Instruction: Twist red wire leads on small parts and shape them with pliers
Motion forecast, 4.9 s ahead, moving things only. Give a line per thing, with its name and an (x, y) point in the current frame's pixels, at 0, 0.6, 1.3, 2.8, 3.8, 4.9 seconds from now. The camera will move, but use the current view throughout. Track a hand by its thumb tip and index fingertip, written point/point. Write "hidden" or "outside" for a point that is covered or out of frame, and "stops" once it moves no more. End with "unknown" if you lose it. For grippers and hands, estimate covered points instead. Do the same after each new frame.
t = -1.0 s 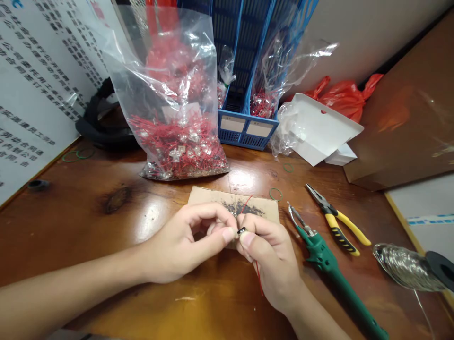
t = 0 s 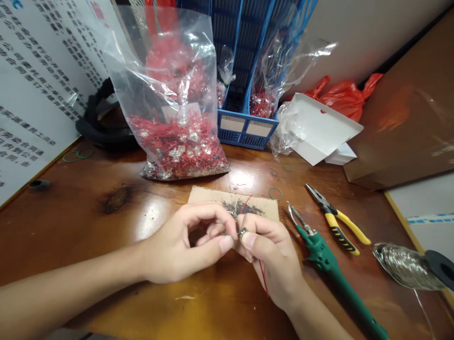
small metal part with red wire lead: (242, 232) (238, 236) (240, 232) (238, 236) (241, 242) (236, 260)
left hand: (231, 242)/(229, 245) (231, 237)/(229, 241) (232, 235)/(229, 239) (227, 233)/(232, 238) (232, 242)/(234, 242) (235, 268)/(220, 250)
right hand: (239, 234)/(254, 258) (235, 237)/(254, 261) (237, 232)/(253, 259) (235, 237)/(253, 260) (241, 245)/(252, 267) (238, 269)/(251, 287)

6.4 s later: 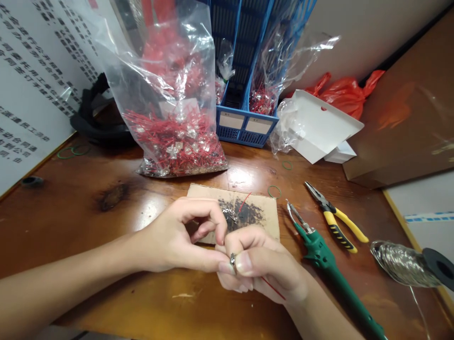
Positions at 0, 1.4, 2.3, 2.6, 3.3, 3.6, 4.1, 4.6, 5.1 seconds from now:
small metal part with red wire lead: (233, 261) (235, 253) (226, 242) (225, 239) (223, 240) (223, 240) (223, 237) (225, 241) (223, 253)
left hand: (229, 268)/(214, 247) (226, 259)/(220, 240) (226, 242)/(220, 233) (226, 237)/(222, 232) (225, 234)/(223, 230) (226, 233)/(224, 230) (227, 231)/(226, 229) (231, 233)/(229, 234) (228, 249)/(228, 240)
right hand: (236, 270)/(249, 282) (235, 259)/(251, 277) (230, 251)/(232, 273) (226, 250)/(233, 272) (223, 257)/(229, 274) (219, 263)/(223, 278) (219, 251)/(213, 272) (219, 255)/(210, 271) (219, 268)/(202, 282)

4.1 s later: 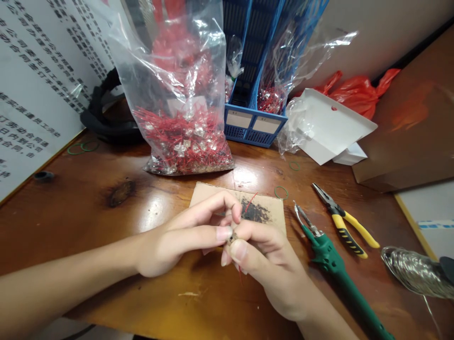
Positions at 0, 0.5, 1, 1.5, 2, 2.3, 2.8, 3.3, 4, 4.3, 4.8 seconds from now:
small metal part with red wire lead: (232, 237) (234, 241) (232, 254) (231, 264) (231, 262) (233, 253) (235, 241) (236, 238) (236, 241) (235, 245) (234, 253)
left hand: (237, 231)/(234, 229) (241, 233)/(237, 234) (239, 250)/(237, 241) (240, 264)/(235, 249) (243, 260)/(237, 247) (243, 248)/(237, 241) (241, 234)/(239, 233) (244, 231)/(241, 234) (241, 234)/(241, 231) (241, 240)/(240, 235) (242, 252)/(238, 242)
right hand: (228, 251)/(223, 272) (228, 255)/(219, 272) (228, 269)/(211, 282) (227, 278)/(210, 287) (229, 279)/(212, 289) (230, 267)/(216, 283) (232, 258)/(223, 272) (232, 253)/(223, 269) (231, 255)/(220, 271) (230, 257)/(215, 273) (230, 265)/(216, 281)

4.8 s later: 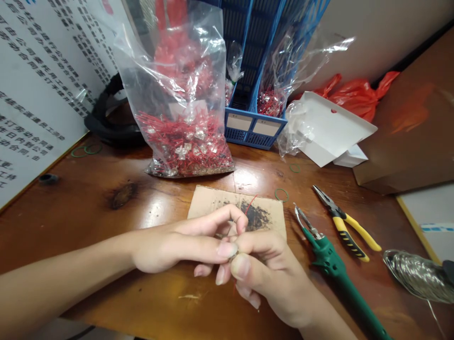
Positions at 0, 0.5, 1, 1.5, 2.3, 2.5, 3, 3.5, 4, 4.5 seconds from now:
small metal part with red wire lead: (234, 255) (234, 262) (235, 268) (243, 246) (247, 252) (241, 252) (237, 253) (237, 256) (247, 262) (238, 263)
left hand: (242, 255)/(238, 244) (239, 263)/(237, 246) (245, 271)/(239, 251) (242, 249)/(230, 233) (238, 256)/(228, 251) (234, 261)/(227, 259) (233, 262)/(226, 260) (229, 260)/(228, 260) (227, 263)/(229, 264) (221, 266)/(227, 267)
right hand: (230, 268)/(216, 283) (229, 275)/(217, 292) (230, 283)/(217, 295) (242, 260)/(234, 278) (246, 259)/(253, 282) (237, 260)/(255, 281) (230, 258)/(249, 280) (231, 260)/(251, 281) (242, 266)/(260, 285) (232, 269)/(252, 288)

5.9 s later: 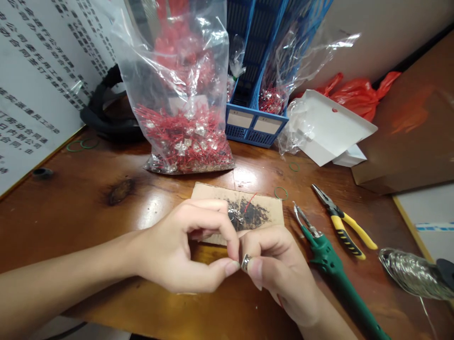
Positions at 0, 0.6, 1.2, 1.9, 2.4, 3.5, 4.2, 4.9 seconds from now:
small metal part with red wire lead: (245, 263) (245, 251) (245, 251) (244, 251) (243, 250) stops
left hand: (230, 265)/(232, 266) (229, 254)/(233, 260) (228, 253)/(230, 260) (229, 254)/(231, 258) (228, 253)/(229, 258) (227, 250)/(230, 256) (229, 252)/(232, 257) (231, 248)/(233, 255)
right hand: (241, 268)/(260, 286) (240, 253)/(259, 282) (238, 253)/(258, 279) (239, 256)/(257, 280) (239, 255)/(255, 279) (239, 253)/(255, 277) (240, 252)/(257, 277) (240, 248)/(260, 274)

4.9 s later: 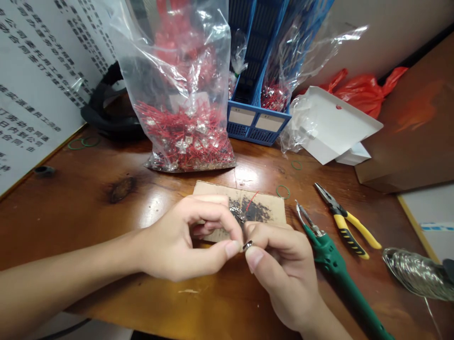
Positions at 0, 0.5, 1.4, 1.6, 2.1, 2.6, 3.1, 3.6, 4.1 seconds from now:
right hand: (242, 247)/(262, 273) (239, 246)/(257, 275) (243, 248)/(261, 275) (242, 247)/(261, 274) (241, 244)/(262, 272) (243, 242)/(261, 270) (242, 241)/(261, 268) (242, 243)/(262, 267) (244, 237)/(261, 266)

